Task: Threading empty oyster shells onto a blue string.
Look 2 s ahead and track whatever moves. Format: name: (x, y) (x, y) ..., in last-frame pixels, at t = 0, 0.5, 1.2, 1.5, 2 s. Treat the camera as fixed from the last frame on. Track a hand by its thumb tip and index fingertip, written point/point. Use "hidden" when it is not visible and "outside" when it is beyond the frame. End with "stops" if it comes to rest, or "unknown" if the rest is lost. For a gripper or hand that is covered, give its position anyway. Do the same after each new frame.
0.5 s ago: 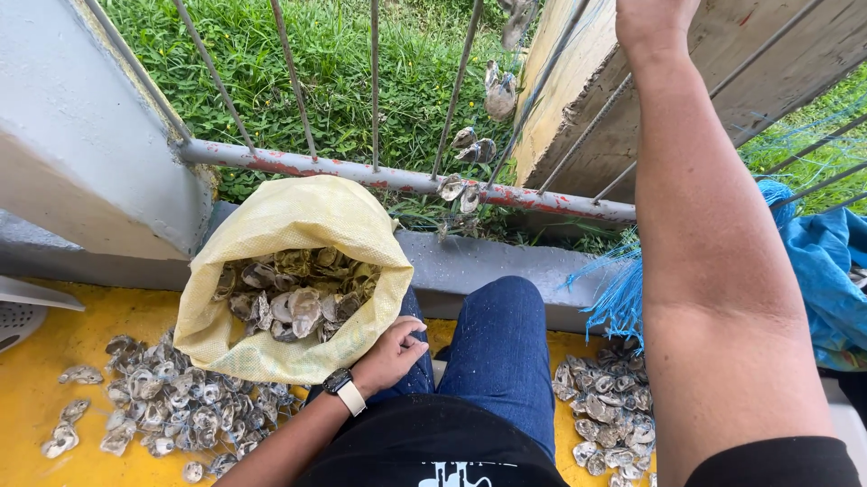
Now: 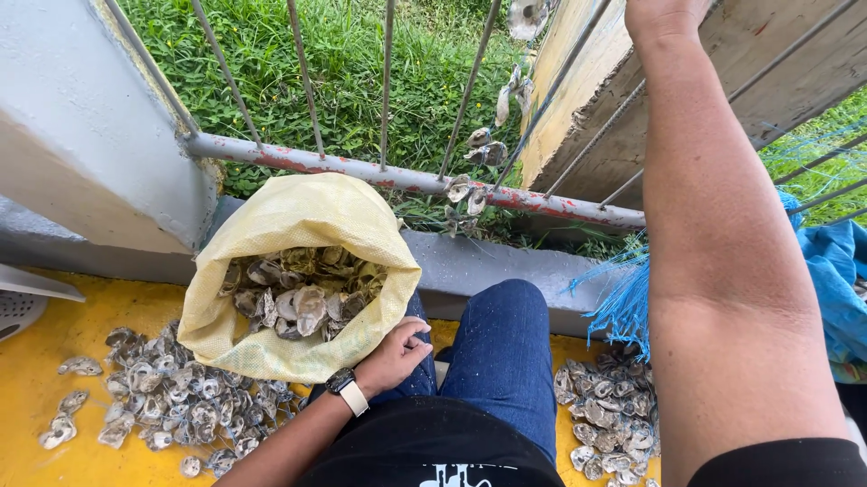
blue string: hidden hidden (476, 357) (537, 374) (587, 304)
left hand: (429, 345)/(427, 331) (430, 344)/(428, 328) (468, 356)/(473, 346) (479, 357)/(480, 352) (335, 274)/(335, 280)

